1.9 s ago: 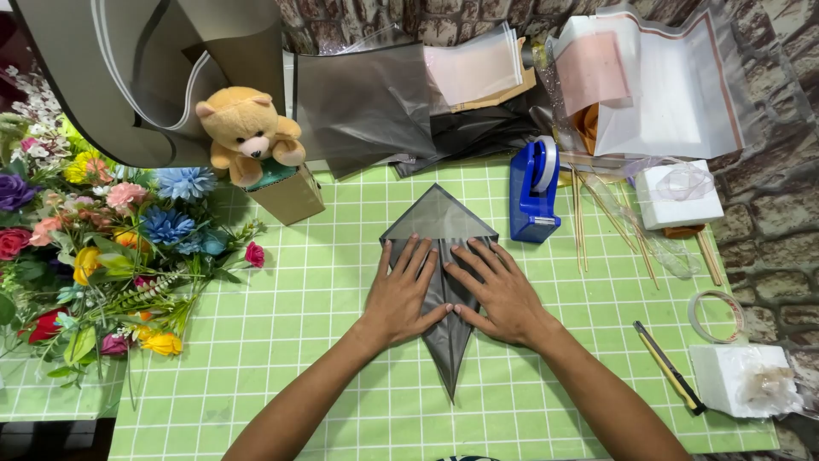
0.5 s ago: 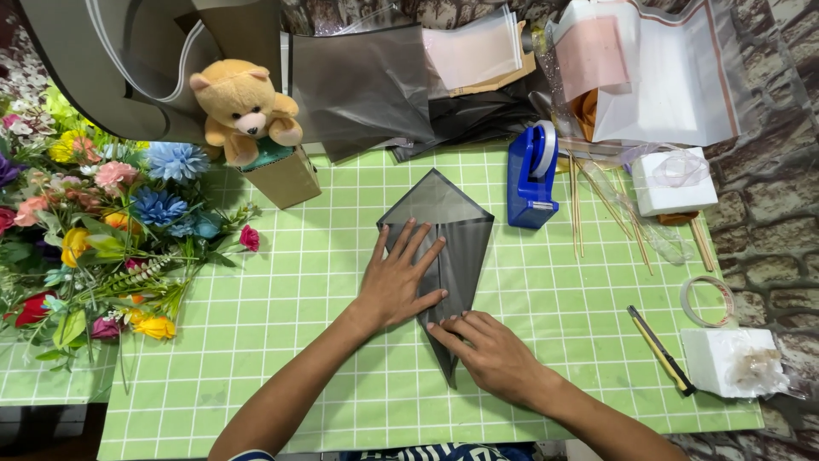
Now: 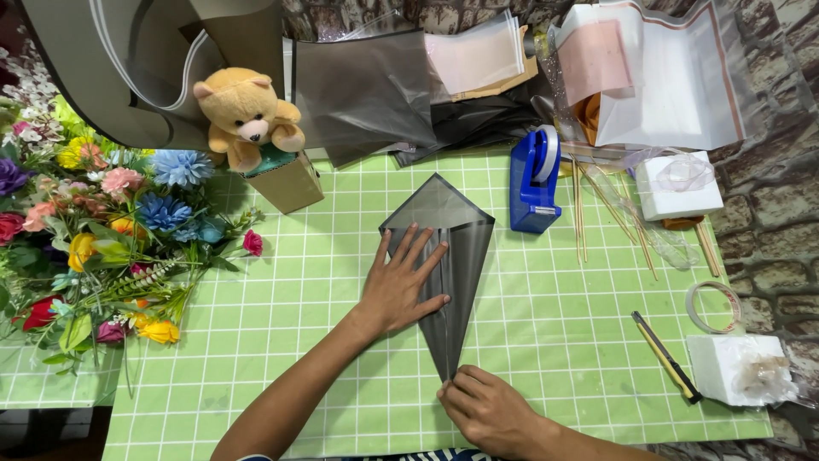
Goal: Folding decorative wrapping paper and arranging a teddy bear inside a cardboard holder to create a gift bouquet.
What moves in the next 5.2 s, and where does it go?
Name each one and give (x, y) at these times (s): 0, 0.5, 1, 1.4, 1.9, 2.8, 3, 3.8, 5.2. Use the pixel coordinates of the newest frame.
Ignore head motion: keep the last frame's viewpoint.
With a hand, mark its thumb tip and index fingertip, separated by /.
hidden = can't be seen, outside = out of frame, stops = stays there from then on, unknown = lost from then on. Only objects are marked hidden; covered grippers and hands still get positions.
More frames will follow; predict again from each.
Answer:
translucent gray wrapping sheet with black border: (444, 266) (444, 267) (443, 266) (443, 266) (443, 266) (443, 265) (442, 265) (442, 265) (436, 284)
left hand: (451, 299)/(446, 243) (450, 299)/(446, 242) (451, 300)/(447, 246) (451, 304)/(446, 245) (452, 316)/(446, 246) (454, 316)/(445, 241) (454, 316)/(445, 242) (450, 286)/(425, 229) (437, 219)/(413, 231)
right hand: (441, 398)/(444, 394) (469, 355)/(459, 340) (495, 274)/(483, 256) (468, 283)/(485, 256) (488, 297)/(478, 287) (457, 388)/(435, 378) (455, 374)/(434, 361) (459, 278)/(462, 260) (459, 312)/(446, 306)

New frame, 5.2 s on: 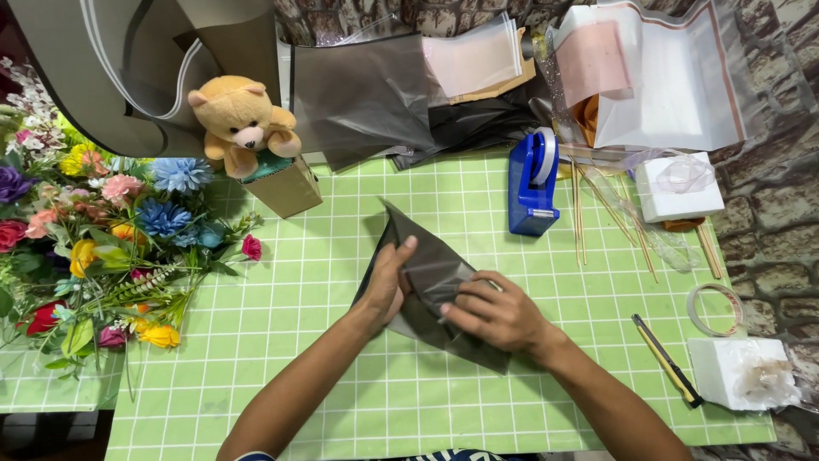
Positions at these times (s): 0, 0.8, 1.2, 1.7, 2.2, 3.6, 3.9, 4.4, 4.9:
translucent gray wrapping sheet with black border: (433, 288) (484, 260) (445, 286) (458, 247) (435, 251) (415, 260) (412, 252) (414, 256) (413, 265)
left hand: (432, 223)/(410, 235) (405, 258)/(408, 260) (386, 230)/(383, 253) (392, 226)/(365, 197) (424, 252)/(426, 240) (340, 235)/(337, 225) (326, 228)/(334, 222) (324, 232)/(331, 233) (294, 231)/(274, 228)
right hand: (455, 317)/(441, 310) (570, 287)/(507, 240) (551, 256)/(513, 251) (506, 247)/(506, 240) (504, 333)/(463, 268) (490, 263)/(502, 232) (494, 260)/(506, 231) (493, 257)/(502, 230) (490, 262)/(494, 239)

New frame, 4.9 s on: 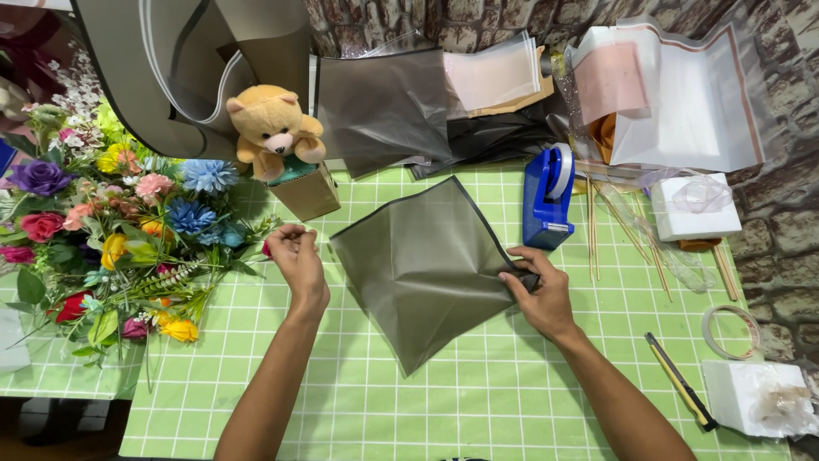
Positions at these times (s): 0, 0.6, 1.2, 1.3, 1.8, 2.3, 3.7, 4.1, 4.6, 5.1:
teddy bear bouquet in cardboard holder with gray wrap: (258, 120) (279, 105) (409, 140) (409, 139) (251, 110) (227, 128) (243, 132) stops
left hand: (312, 233)/(294, 229) (330, 178)/(249, 127) (354, 190)/(374, 170) (352, 191)/(373, 168) (327, 184)/(219, 156) (317, 196)/(227, 171) (449, 311)/(466, 269) (467, 312)/(469, 257) (463, 319)/(459, 269) (455, 345)/(472, 281)
right hand: (502, 272)/(507, 249) (502, 273)/(503, 252) (500, 272)/(502, 253) (500, 273)/(502, 253) (500, 272)/(501, 251) (501, 272)/(502, 249) (507, 268)/(520, 235) (500, 275)/(501, 255) (527, 271)/(497, 234) (524, 270)/(509, 270)

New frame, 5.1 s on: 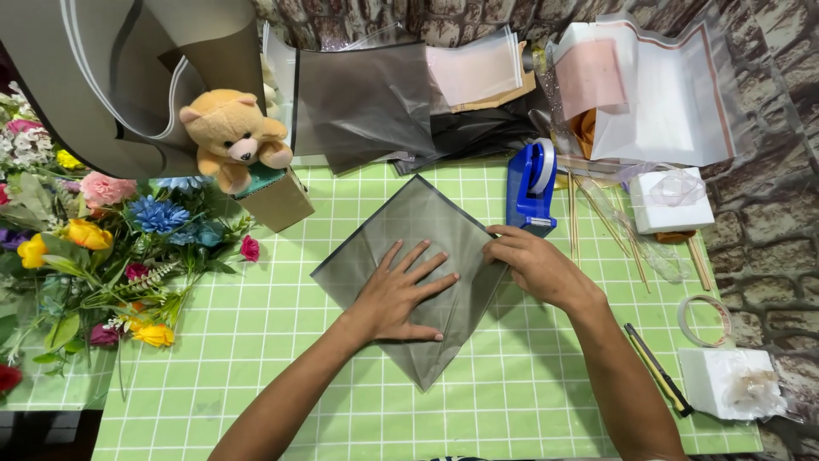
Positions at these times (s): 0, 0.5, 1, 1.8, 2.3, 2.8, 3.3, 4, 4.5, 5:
translucent gray wrapping sheet with black border: (416, 277) (418, 281) (418, 282) (421, 284) (421, 282) (420, 282) (420, 281) (428, 283) (430, 280) (432, 278)
left hand: (442, 341)/(458, 276) (453, 332)/(454, 264) (442, 285)/(450, 251) (453, 298)/(450, 261) (458, 307)/(454, 264) (459, 348)/(454, 260) (459, 423)/(447, 322) (361, 278)/(355, 279) (359, 286)/(407, 272) (384, 290)/(393, 284)
right hand: (510, 264)/(495, 264) (470, 253)/(475, 252) (473, 242)/(478, 247) (463, 288)/(464, 261) (458, 298)/(460, 255) (452, 307)/(455, 255) (444, 343)/(437, 269) stops

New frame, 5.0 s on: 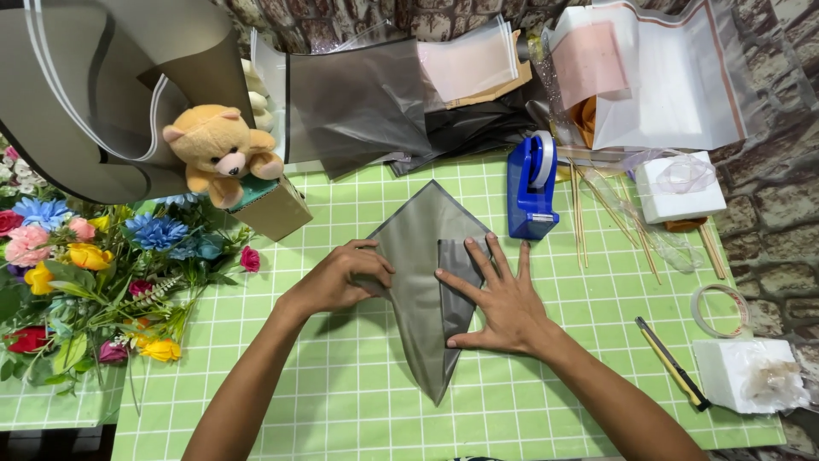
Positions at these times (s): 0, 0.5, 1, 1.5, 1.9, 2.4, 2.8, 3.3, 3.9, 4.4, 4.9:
left hand: (382, 296)/(390, 291) (432, 276)/(435, 239) (438, 285)/(437, 265) (446, 295)/(435, 250) (443, 295)/(435, 248) (434, 292)/(427, 248) (448, 295)/(435, 252) (450, 296)/(444, 255) (447, 291)/(426, 247) (443, 290)/(427, 249) (441, 293)/(440, 247)
right hand: (446, 345)/(436, 272) (449, 345)/(436, 273) (445, 349)/(451, 265) (446, 333)/(448, 257) (443, 319)/(444, 257) (449, 310)/(445, 255) (451, 308)/(443, 257) (454, 311)/(454, 257) (455, 309)/(458, 261) (448, 311)/(442, 261) (448, 307)/(441, 266)

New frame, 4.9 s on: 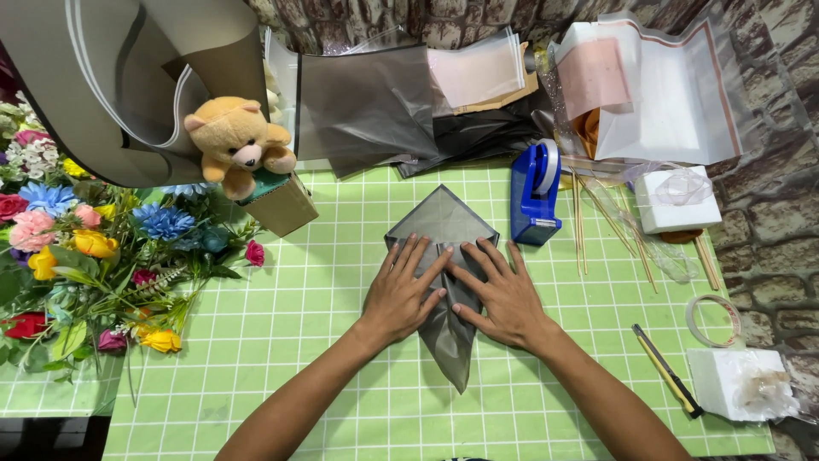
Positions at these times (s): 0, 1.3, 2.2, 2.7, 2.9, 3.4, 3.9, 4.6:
left hand: (446, 292)/(447, 247) (452, 304)/(440, 252) (448, 297)/(432, 249) (443, 290)/(431, 250) (452, 301)/(433, 250) (452, 306)/(450, 257) (452, 291)/(448, 256) (459, 303)/(449, 257)
right hand: (452, 306)/(447, 266) (453, 309)/(444, 264) (448, 309)/(443, 261) (455, 302)/(447, 261) (448, 311)/(444, 261) (450, 306)/(457, 262) (470, 357)/(449, 348) (459, 392)/(436, 377)

